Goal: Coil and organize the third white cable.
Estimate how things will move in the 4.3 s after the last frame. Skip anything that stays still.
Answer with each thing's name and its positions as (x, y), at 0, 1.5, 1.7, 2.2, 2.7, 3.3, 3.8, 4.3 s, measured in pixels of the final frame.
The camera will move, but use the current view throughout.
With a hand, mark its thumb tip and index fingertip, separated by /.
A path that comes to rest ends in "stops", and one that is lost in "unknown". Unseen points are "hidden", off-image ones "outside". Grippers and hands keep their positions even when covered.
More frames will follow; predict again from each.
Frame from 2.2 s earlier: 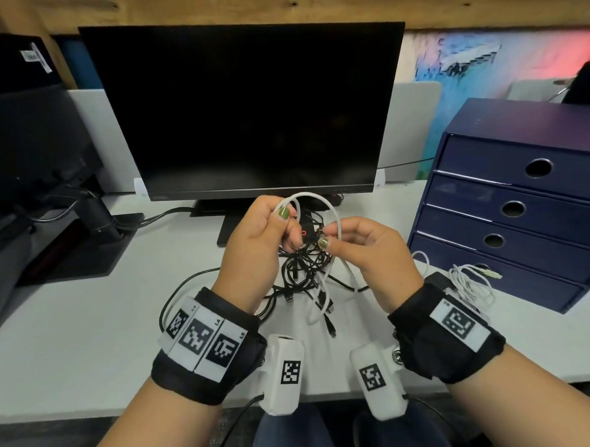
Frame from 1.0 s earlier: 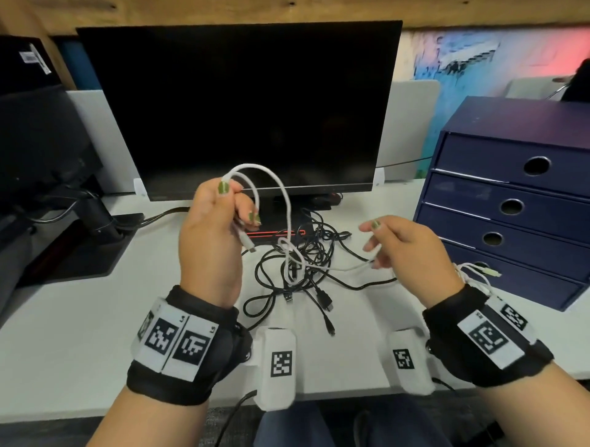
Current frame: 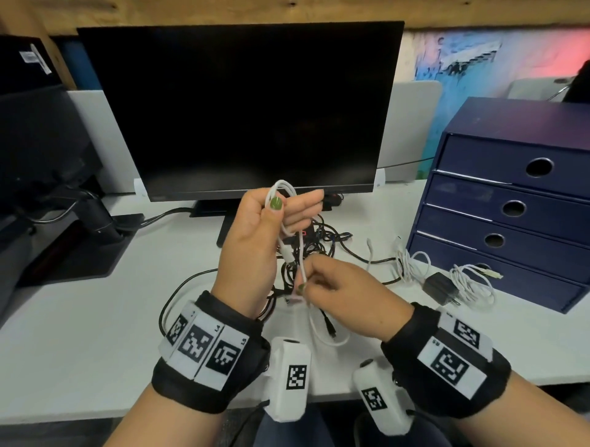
white USB cable: (297, 238) (339, 247) (343, 243) (329, 210) (341, 214) (304, 207) (296, 210) (292, 204)
left hand: (277, 194)/(297, 198) (332, 246)/(329, 264) (323, 231)/(331, 254) (301, 210)/(318, 235) (296, 214)/(313, 236) (258, 202)/(275, 213) (245, 199)/(263, 208) (264, 195)/(283, 196)
right hand: (300, 284)/(297, 289) (341, 220)/(342, 227) (351, 207)/(355, 209) (321, 240)/(314, 207) (376, 212)/(340, 195) (351, 218)/(334, 222) (349, 241)/(340, 221) (317, 273)/(315, 273)

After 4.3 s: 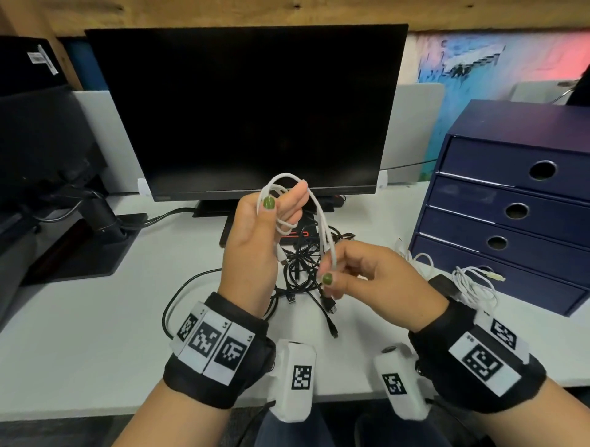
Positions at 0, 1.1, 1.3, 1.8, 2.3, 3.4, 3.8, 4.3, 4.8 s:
white USB cable: (297, 205) (348, 224) (353, 217) (347, 212) (356, 213) (304, 200) (316, 223) (298, 229) (332, 242)
left hand: (268, 196)/(287, 196) (323, 238)/(328, 243) (322, 242)/(326, 257) (302, 240)/(306, 249) (306, 236)/(309, 251) (268, 210)/(282, 222) (293, 206)/(312, 218) (302, 216)/(307, 218) (339, 244)/(339, 256)
right hand: (321, 273)/(319, 274) (358, 192)/(348, 161) (363, 188)/(348, 167) (361, 203)/(361, 196) (352, 215)/(349, 225) (345, 239)/(330, 220) (332, 233)/(339, 174) (317, 272)/(305, 260) (356, 217)/(357, 219)

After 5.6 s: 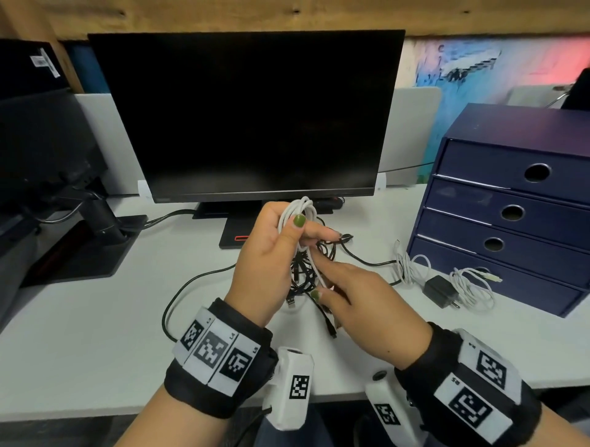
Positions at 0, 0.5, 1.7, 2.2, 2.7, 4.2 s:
white USB cable: (301, 219) (312, 230) (307, 259) (313, 265) (343, 242) (331, 264)
left hand: (301, 209)/(313, 215) (310, 217)/(323, 232) (272, 206)/(309, 251) (276, 212)/(322, 241) (266, 235)/(284, 229) (325, 249)/(331, 232)
right hand: (313, 284)/(298, 235) (307, 281)/(300, 271) (335, 256)/(327, 225) (333, 264)/(321, 267) (362, 242)/(351, 244) (345, 258)/(334, 264)

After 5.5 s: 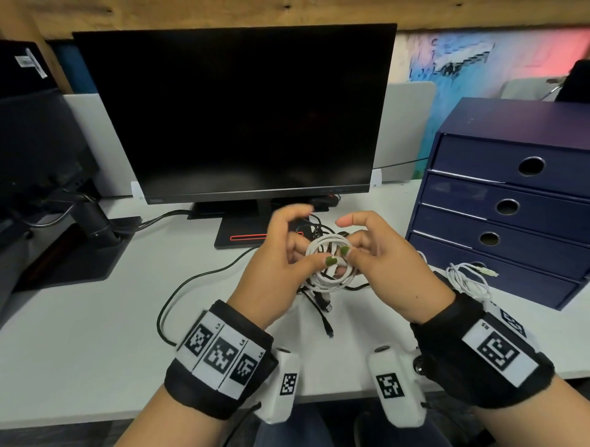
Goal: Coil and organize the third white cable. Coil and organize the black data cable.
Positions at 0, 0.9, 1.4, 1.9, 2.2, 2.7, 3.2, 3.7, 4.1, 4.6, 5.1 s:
white USB cable: (329, 263) (326, 261) (323, 259) (346, 266) (388, 275) (416, 308) (425, 304) (425, 304) (425, 304) hidden hidden
thick black HDMI cable: (322, 299) (322, 299) (322, 299) (322, 299) (322, 299) (322, 299) (329, 273) (317, 269) (304, 270) (289, 226) (297, 239)
left hand: (330, 253)/(326, 217) (316, 242)/(319, 240) (319, 233)/(312, 218) (338, 242)/(341, 234) (339, 261)/(346, 256) (308, 299)/(324, 286) (307, 296)/(310, 286) (281, 275)/(304, 269) (263, 289)/(303, 283) (267, 263)/(253, 254) (268, 251)/(277, 253)
right hand: (341, 248)/(333, 222) (337, 244)/(331, 220) (334, 254)/(328, 228) (359, 252)/(350, 239) (403, 266)/(398, 257) (434, 305)/(433, 294) (426, 289)/(431, 289) (347, 296)/(339, 270) (324, 284)/(320, 274) (341, 240)/(335, 247) (347, 232)/(337, 245)

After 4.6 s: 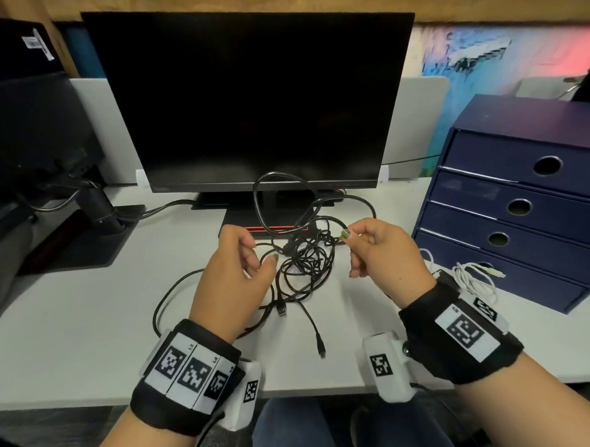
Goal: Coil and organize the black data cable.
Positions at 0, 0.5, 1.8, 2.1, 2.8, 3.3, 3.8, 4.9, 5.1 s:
thick black HDMI cable: (300, 217) (308, 230) (315, 251) (333, 244) (332, 257) (343, 249) (341, 261) (310, 236) (317, 237)
left hand: (273, 255)/(259, 245) (274, 243)/(284, 245) (313, 251)/(329, 244) (260, 230)/(278, 233) (321, 263)/(337, 254) (278, 217)/(294, 195) (315, 270)/(339, 268) (291, 218)/(308, 189) (291, 214)/(301, 185)
right hand: (348, 235)/(342, 241) (355, 227)/(344, 239) (323, 253)/(317, 243) (372, 243)/(344, 220) (330, 227)/(313, 250) (359, 219)/(337, 221) (336, 229)/(327, 231) (313, 260)/(299, 235) (308, 264)/(292, 240)

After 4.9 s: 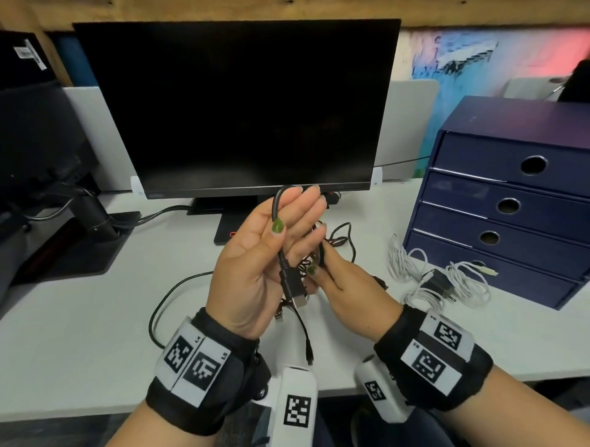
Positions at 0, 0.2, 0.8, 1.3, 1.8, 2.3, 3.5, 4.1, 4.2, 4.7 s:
thick black HDMI cable: (300, 240) (307, 240) (315, 243) (308, 252) (295, 253) (335, 316) (367, 234) (305, 272) (305, 276) (326, 292)
left hand: (283, 222)/(299, 193) (283, 218)/(293, 189) (287, 247)/(316, 217) (270, 236)/(280, 210) (250, 228)/(254, 208) (277, 242)/(290, 221) (292, 252)/(301, 263) (272, 211)/(288, 210) (273, 212)/(286, 209) (297, 242)/(297, 240)
right hand: (307, 263)/(293, 239) (302, 266)/(286, 243) (309, 265)/(292, 255) (312, 284)/(300, 237) (315, 279)/(306, 271) (406, 183)/(391, 205) (371, 210)/(374, 192) (305, 290)/(297, 271) (302, 292)/(292, 271) (336, 304)/(294, 266)

